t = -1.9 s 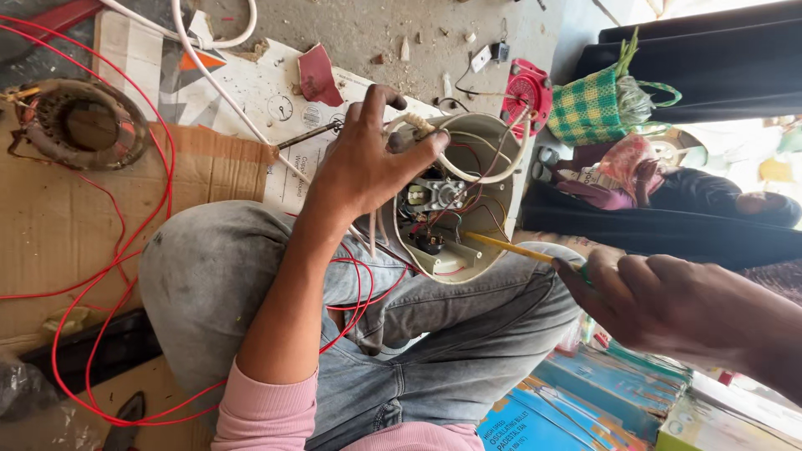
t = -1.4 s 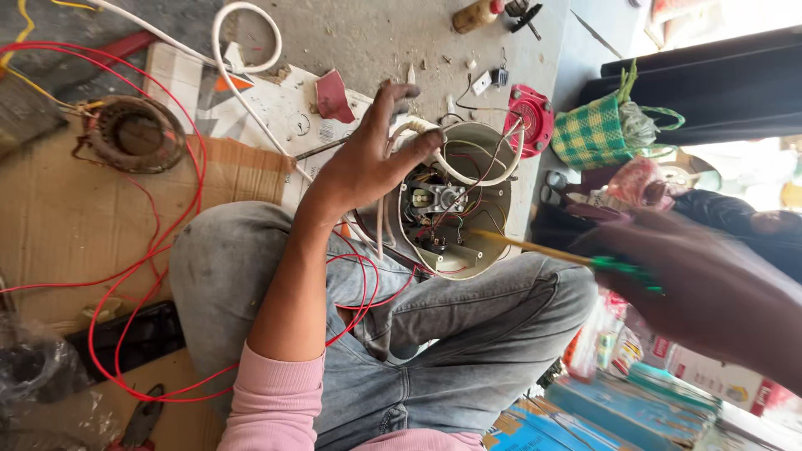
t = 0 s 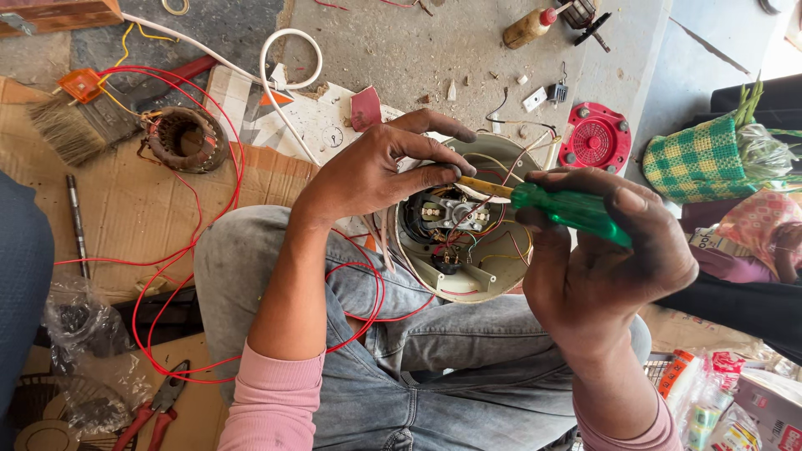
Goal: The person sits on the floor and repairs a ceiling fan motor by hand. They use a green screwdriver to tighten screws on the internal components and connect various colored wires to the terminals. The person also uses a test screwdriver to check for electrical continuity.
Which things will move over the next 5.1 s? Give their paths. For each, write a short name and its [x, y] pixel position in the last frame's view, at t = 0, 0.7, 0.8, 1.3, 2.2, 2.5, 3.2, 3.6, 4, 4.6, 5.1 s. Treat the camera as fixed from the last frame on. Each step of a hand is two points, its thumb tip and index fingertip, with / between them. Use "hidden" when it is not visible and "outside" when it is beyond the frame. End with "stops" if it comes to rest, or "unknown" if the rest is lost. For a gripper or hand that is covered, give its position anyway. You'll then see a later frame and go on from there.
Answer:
green-handled screwdriver: [526, 198] [515, 181] [514, 179] [510, 181] [546, 177] [554, 177] [526, 207] [526, 198] [520, 178] [499, 160] [506, 168]
round motor housing with wires: [466, 219] [462, 218] [460, 217] [461, 220] [442, 209] [446, 213] [464, 217] stops
left hand: [455, 186]/[472, 170] [451, 172]/[465, 149] [450, 171]/[463, 143] [468, 196]/[473, 163] [468, 183]/[477, 138] [456, 157]/[465, 134] [455, 193]/[467, 175] [456, 193]/[468, 170] [470, 201]/[468, 162] [465, 183]/[468, 153] [466, 183]/[470, 148]
right hand: [550, 209]/[625, 206] [508, 188]/[645, 142] [514, 184]/[651, 137] [513, 172]/[625, 131] unknown

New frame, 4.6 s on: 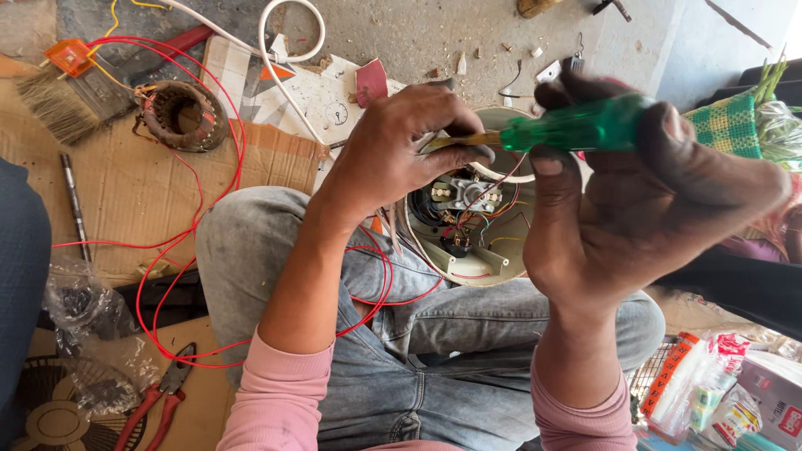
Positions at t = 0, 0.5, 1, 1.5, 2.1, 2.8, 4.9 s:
left hand: [476, 164]/[480, 130] [477, 163]/[483, 124] [470, 164]/[489, 125] [468, 156]/[486, 115] [462, 160]/[486, 120] [463, 159]/[494, 116] outside
right hand: [529, 147]/[688, 151] [531, 133]/[678, 139] [533, 135]/[700, 119] [531, 132]/[660, 119] [538, 132]/[669, 133] [533, 118]/[665, 121] unknown

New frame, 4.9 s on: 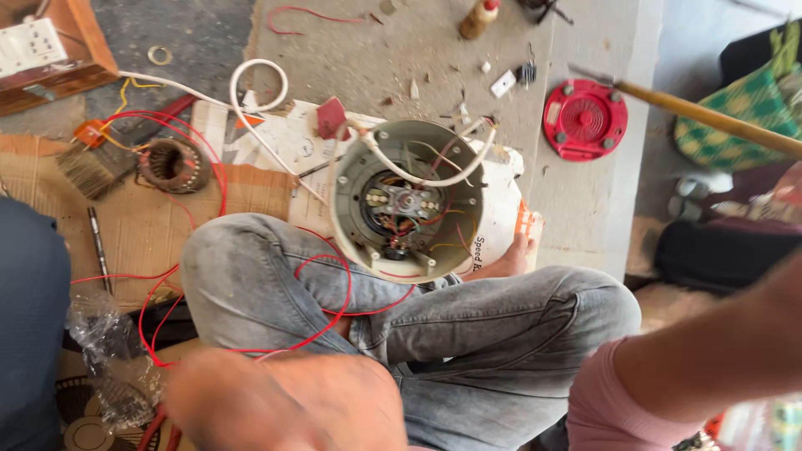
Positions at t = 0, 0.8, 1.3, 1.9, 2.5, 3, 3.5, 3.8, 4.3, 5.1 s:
small metal screw: hidden [232, 94] [240, 105] [245, 112] [250, 119] [248, 123] [248, 122] [248, 121] [249, 122] [383, 169]
left hand: outside [198, 70]/[210, 77] [178, 78]/[205, 79] [216, 67]/[271, 59] [225, 98]/[244, 110] [216, 98]/[234, 107] [217, 96]/[235, 109] [218, 96]/[235, 110] [219, 100]/[240, 111] [370, 172]/[342, 88]

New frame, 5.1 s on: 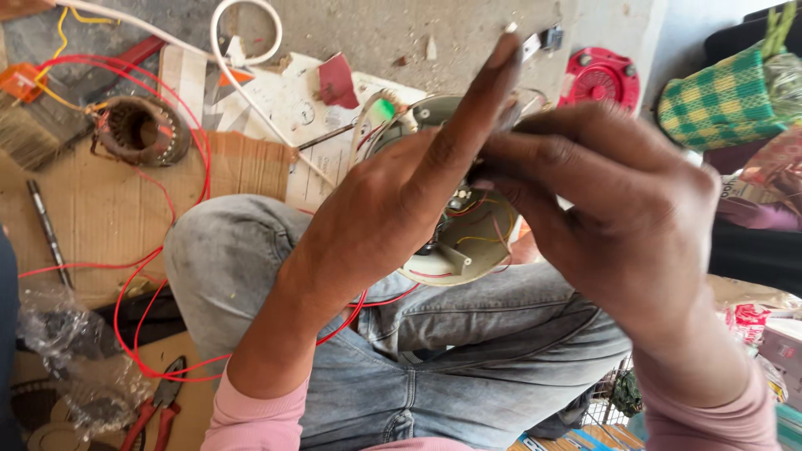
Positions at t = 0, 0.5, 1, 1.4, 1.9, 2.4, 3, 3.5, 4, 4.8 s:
round motor housing with wires: [451, 200] [443, 191] [449, 216] [449, 213] [441, 212] [445, 208] [434, 208] [415, 208] [417, 207] [433, 210]
small metal screw: [431, 153] [569, 208] [580, 213] [555, 236] [514, 239] [478, 242] hidden hidden hidden hidden
left hand: [453, 169]/[474, 68] [415, 104]/[426, 71] [422, 219]/[423, 183] [473, 198]/[413, 159] [383, 212]/[393, 169] [446, 218]/[446, 141] [422, 274]/[425, 269] [419, 278]/[422, 269] stops
right hand: [502, 174]/[498, 139] [573, 214]/[583, 194] [586, 219]/[592, 206] [561, 242]/[566, 227] [465, 178]/[470, 161] [492, 242]/[480, 232] [459, 158]/[460, 141] [426, 157]/[426, 139] [418, 154]/[425, 159] [500, 177]/[495, 143]

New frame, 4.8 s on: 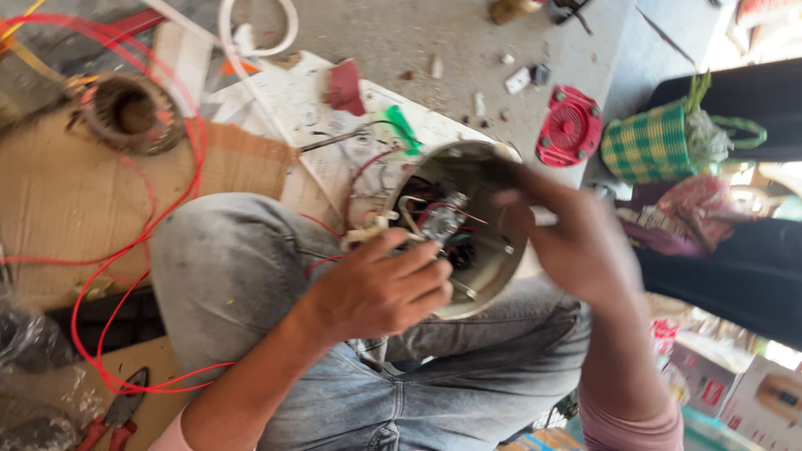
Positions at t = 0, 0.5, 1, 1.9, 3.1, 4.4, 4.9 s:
green-handled screwdriver: [406, 135] [406, 135] [406, 135] [736, 174] [578, 174] [595, 151] [592, 135]
round motor housing with wires: [451, 228] [429, 226] [451, 231] [461, 221] [451, 228] stops
left hand: [434, 296]/[436, 286] [429, 296]/[425, 289] [459, 294]/[452, 278] [503, 187]/[540, 127] [473, 182]/[505, 155] [498, 166]/[515, 140] [507, 169]/[519, 130]
right hand: [516, 203]/[510, 171] [488, 181]/[493, 170] [448, 184]/[450, 154] [667, 233]/[673, 222] [552, 175]/[617, 152] [641, 147]/[740, 126] [665, 109]/[775, 70]

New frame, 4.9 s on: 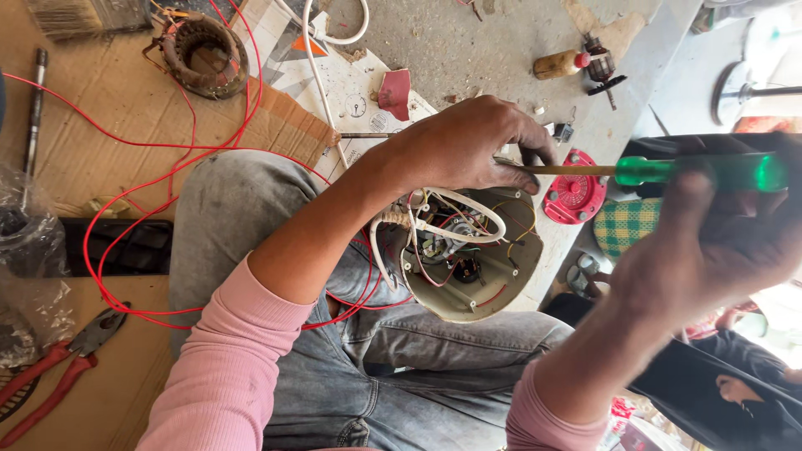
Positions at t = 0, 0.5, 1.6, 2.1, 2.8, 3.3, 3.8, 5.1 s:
green-handled screwdriver: [627, 172] [627, 170] [620, 179] [619, 185] [621, 185] [624, 189] [604, 207] [590, 207]
left hand: [530, 197]/[549, 165] [527, 193]/[543, 168] [516, 203]/[534, 170] [516, 199]/[533, 173] [515, 201]/[529, 174] [520, 198]/[531, 175] [517, 207]/[537, 185] [515, 190]/[525, 171]
right hand: [690, 167]/[785, 157] [692, 171]/[790, 145] [678, 185]/[768, 163] [672, 178]/[741, 166] [675, 174]/[756, 156] [633, 203]/[670, 169] [636, 249]/[623, 217] [587, 225]/[584, 194]

